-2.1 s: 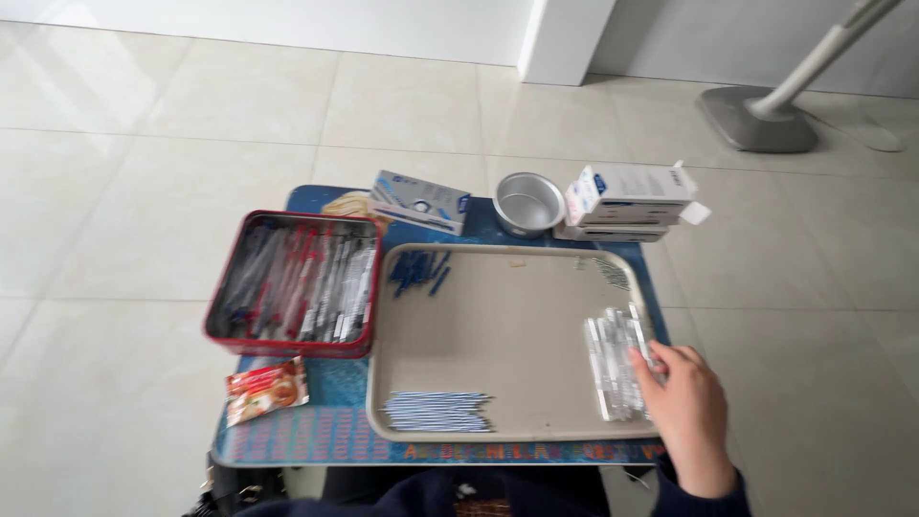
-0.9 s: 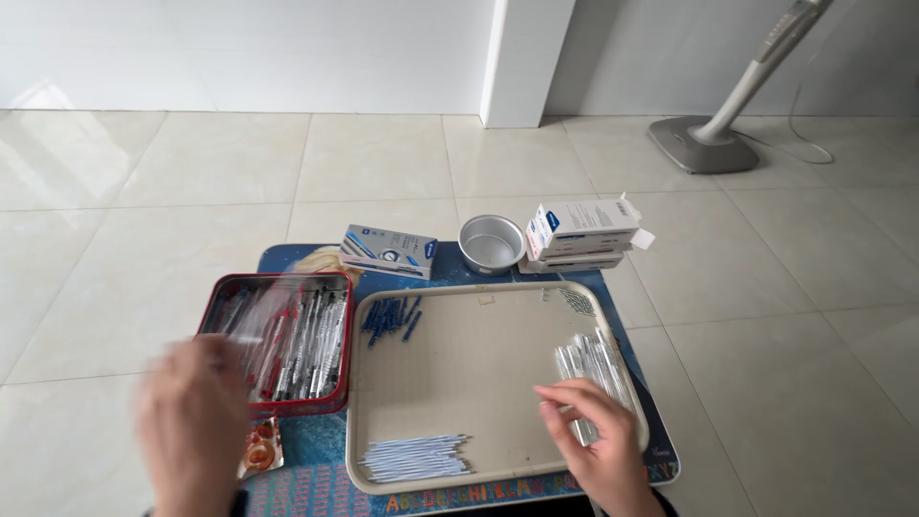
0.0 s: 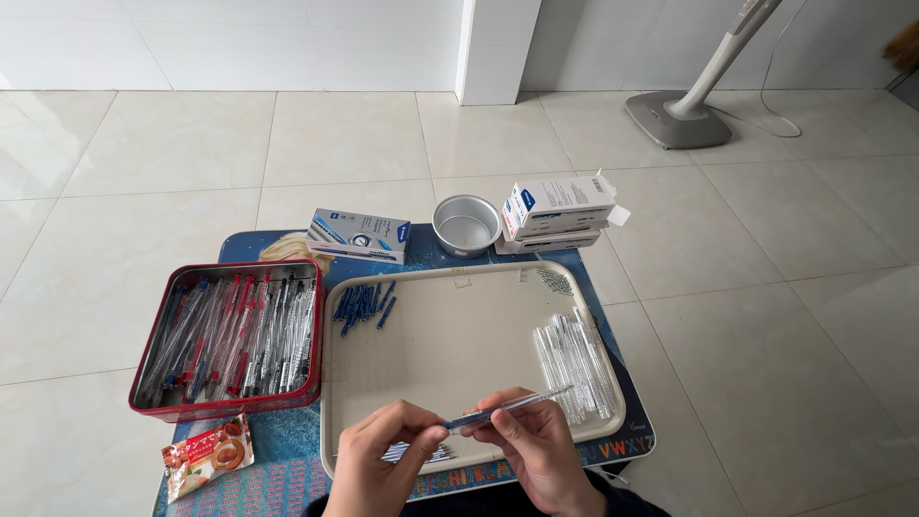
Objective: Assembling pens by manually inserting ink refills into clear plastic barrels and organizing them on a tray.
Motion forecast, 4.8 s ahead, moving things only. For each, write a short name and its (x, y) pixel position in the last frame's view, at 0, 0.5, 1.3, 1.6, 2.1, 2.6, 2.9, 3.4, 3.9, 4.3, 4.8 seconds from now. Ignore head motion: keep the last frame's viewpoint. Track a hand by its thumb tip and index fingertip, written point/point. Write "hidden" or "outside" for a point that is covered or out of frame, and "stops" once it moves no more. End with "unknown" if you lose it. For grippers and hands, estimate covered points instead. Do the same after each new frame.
clear pen barrel: (508, 406) (504, 395) (525, 380) (524, 385) (518, 386) (543, 388) (529, 398) (618, 299) (551, 263) (585, 335) (580, 338)
blue pen clicker: hidden (448, 415) (389, 305) hidden hidden hidden hidden hidden hidden hidden hidden
striped ink refill: hidden hidden hidden hidden (453, 417) (446, 422) (435, 404) (384, 429) hidden hidden hidden
left hand: (442, 429)/(441, 437) (438, 425)/(436, 427) (361, 332)/(366, 338) (403, 331)/(400, 330) (435, 419)/(442, 436) (419, 428)/(426, 442) (401, 411)/(403, 414) (361, 440)/(372, 433) (376, 429)/(374, 428) (378, 431)/(373, 430) (289, 394)/(288, 387)
right hand: (495, 413)/(480, 407) (501, 399)/(485, 397) (516, 385)/(500, 383) (500, 392)/(488, 397) (487, 399)/(479, 402) (515, 389)/(505, 396) (497, 398)/(488, 395) (589, 302)/(588, 296) (545, 277)/(556, 286) (586, 359)/(585, 338) (561, 370)/(573, 350)

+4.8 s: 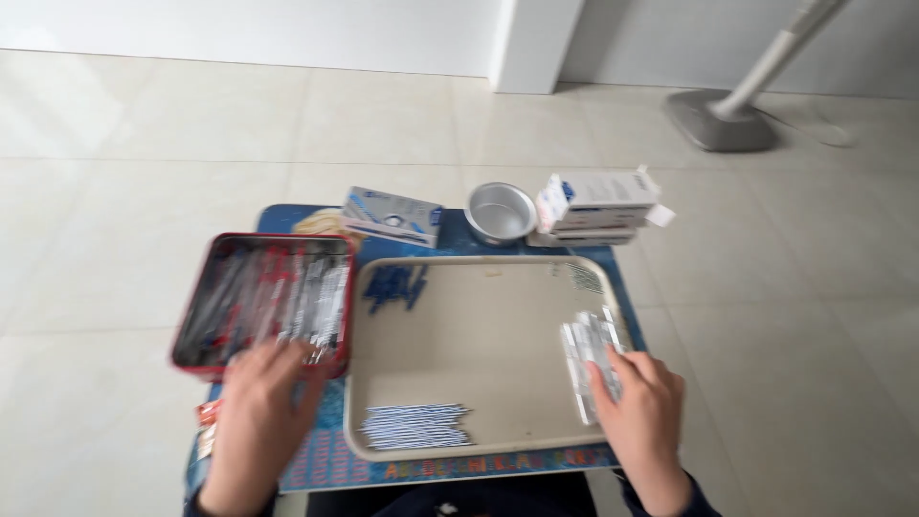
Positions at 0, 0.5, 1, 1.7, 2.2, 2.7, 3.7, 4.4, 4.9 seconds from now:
clear pen barrel: hidden hidden (251, 282) (511, 402) (516, 414) (519, 408) (494, 376) (544, 389) (595, 268)
striped ink refill: hidden hidden hidden hidden hidden hidden (461, 377) (458, 392) (423, 381)
left hand: (324, 368)/(323, 361) (211, 313)/(210, 300) (245, 310)/(242, 310) (473, 408)/(471, 369) (453, 396)/(455, 402) (415, 377)/(417, 378) (445, 366)/(471, 378) (441, 395)/(444, 405) (411, 387)/(406, 391)
right hand: (592, 369)/(605, 351) (540, 393)/(536, 377) (516, 406)/(509, 391) (499, 410)/(495, 392) (489, 419)/(485, 399) (499, 411)/(496, 398) (507, 378)/(494, 377) (517, 403)/(510, 368) (582, 295)/(583, 292)

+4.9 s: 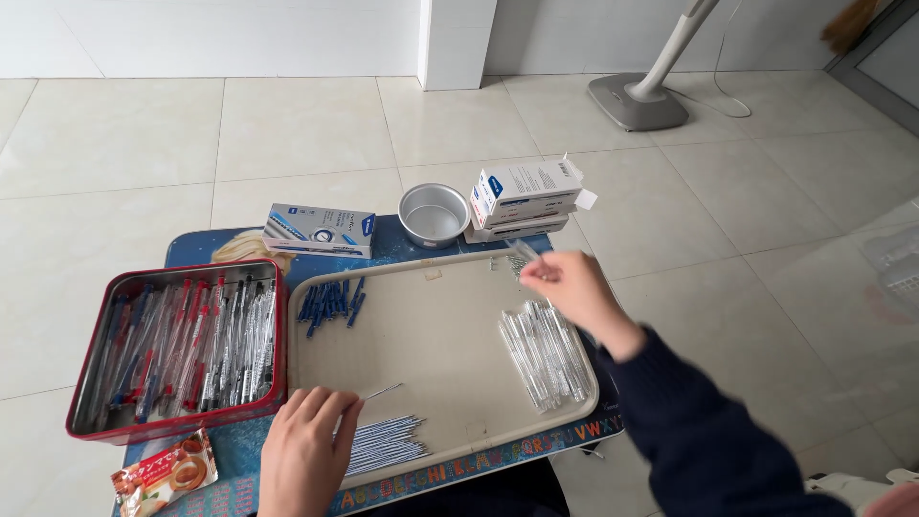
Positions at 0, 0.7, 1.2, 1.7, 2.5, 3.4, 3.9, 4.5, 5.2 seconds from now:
clear pen barrel: (528, 256) (523, 257) (555, 331) (554, 325) hidden hidden hidden hidden hidden
clear pen barrel: hidden hidden hidden hidden hidden (450, 400) (461, 401) (466, 393) (476, 387)
blue pen clicker: hidden hidden hidden hidden hidden hidden hidden (395, 413) (374, 413)
striped ink refill: (370, 396) (376, 423) hidden hidden hidden hidden hidden hidden hidden
left hand: (358, 405)/(354, 409) (344, 430)/(355, 430) (342, 428)/(345, 426) (121, 355)/(128, 354) (154, 395)/(146, 376) (416, 441)/(397, 433) (397, 431)/(396, 423) (372, 420)/(376, 422) (358, 443)/(354, 444)
right hand: (521, 284)/(521, 280) (536, 270)/(530, 277) (550, 340)/(555, 338) (542, 356)/(547, 337) (468, 396)/(464, 380) (446, 410)/(428, 403) (448, 404)/(439, 404) (458, 396)/(444, 393) (470, 388)/(458, 386)

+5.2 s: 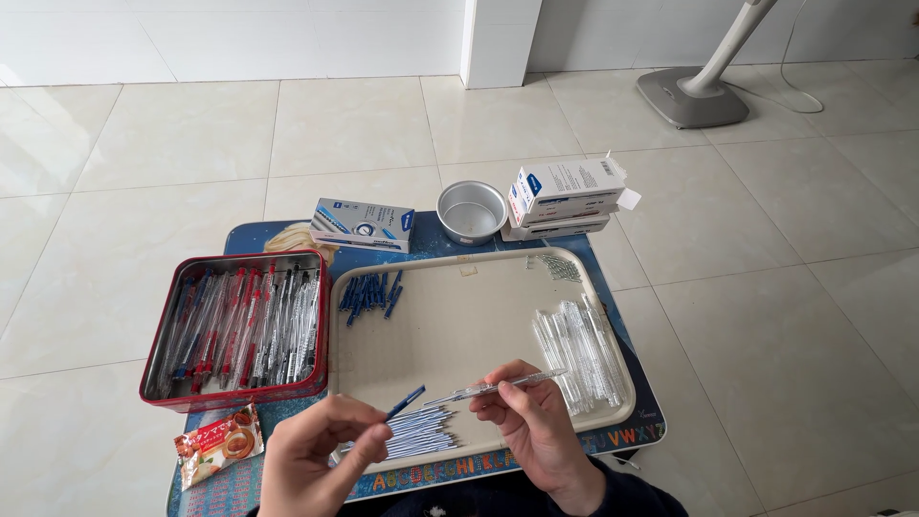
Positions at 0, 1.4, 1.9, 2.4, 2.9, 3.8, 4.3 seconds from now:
clear pen barrel: (505, 385) (523, 386) (554, 376) (513, 379) (610, 300) (585, 315) (575, 329)
striped ink refill: hidden (452, 408) (451, 411) (435, 409) (406, 411) (407, 413) hidden
left hand: (388, 430)/(385, 430) (435, 409)/(443, 426) (433, 411)/(439, 428) (428, 410)/(434, 418) (381, 414)/(389, 415) (390, 424)/(390, 419) (349, 412)/(349, 405)
right hand: (500, 386)/(488, 383) (499, 392)/(489, 397) (537, 378)/(518, 388) (481, 401)/(471, 402) (584, 300)/(586, 294) (589, 324)/(580, 301) (572, 350)/(579, 341)

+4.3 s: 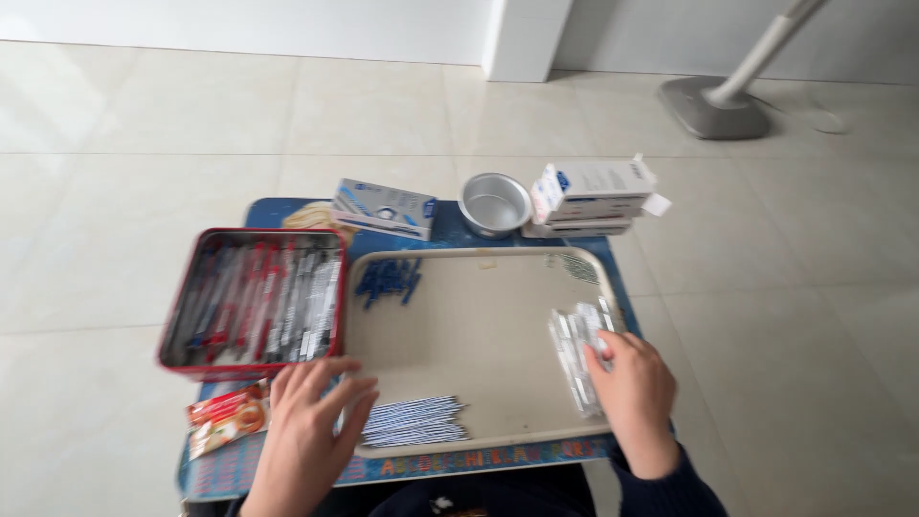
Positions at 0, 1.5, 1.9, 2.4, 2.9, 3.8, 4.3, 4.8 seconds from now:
clear pen barrel: hidden (498, 375) (497, 401) (492, 405) (498, 398) (497, 375) (509, 378) (515, 380)
striped ink refill: hidden hidden hidden hidden hidden hidden (459, 391) (447, 407)
left hand: (370, 393)/(370, 386) (502, 412)/(482, 413) (453, 395)/(454, 387) (452, 396)/(448, 398) (405, 373)/(406, 384) (443, 331)/(465, 337) (445, 383)/(457, 396) (454, 405)/(457, 413)
right hand: (591, 351)/(598, 343) (498, 396)/(486, 371) (501, 408)/(472, 382) (492, 412)/(469, 387) (499, 405)/(476, 383) (512, 379)/(490, 363) (531, 381)/(507, 378) (500, 409)/(502, 386)

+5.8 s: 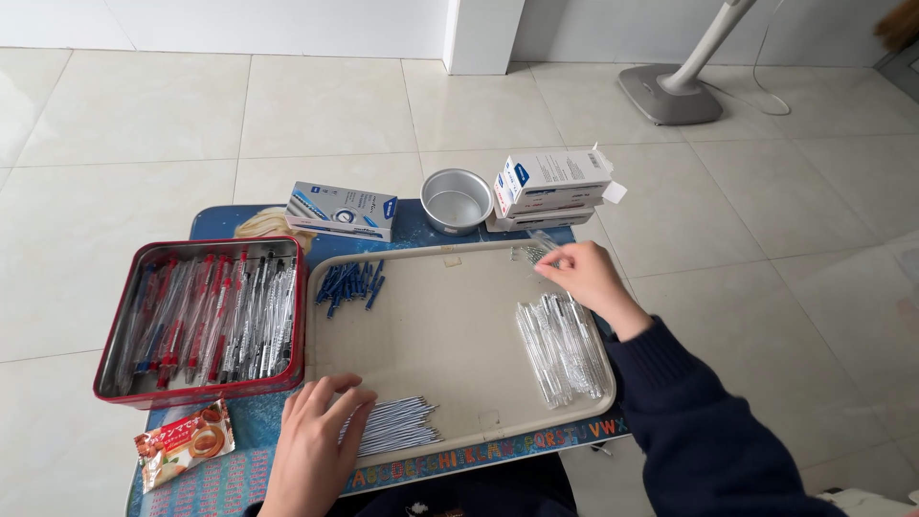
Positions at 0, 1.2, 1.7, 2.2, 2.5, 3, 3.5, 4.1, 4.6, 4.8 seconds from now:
clear pen barrel: (551, 247) (576, 317) hidden hidden hidden hidden hidden hidden hidden hidden
clear pen barrel: hidden hidden hidden hidden hidden hidden (368, 333) (476, 396) (483, 380) (497, 371)
blue pen clicker: hidden hidden hidden hidden hidden hidden hidden hidden (409, 398) (389, 385)
left hand: (369, 407)/(370, 402) (227, 372)/(224, 361) (156, 341)/(158, 332) (161, 351)/(156, 353) (191, 341)/(151, 353) (174, 340)/(153, 349) (315, 386)/(319, 385) (411, 422)/(413, 413) (386, 406)/(388, 410) (367, 411)/(366, 407)
right hand: (539, 268)/(540, 272) (587, 341)/(595, 328) (482, 399)/(478, 387) (482, 396)/(478, 392) (482, 396)/(480, 395) (481, 397)/(477, 396) (459, 426)/(444, 395) (479, 396)/(466, 392) (490, 380)/(476, 377) (508, 370)/(491, 365)

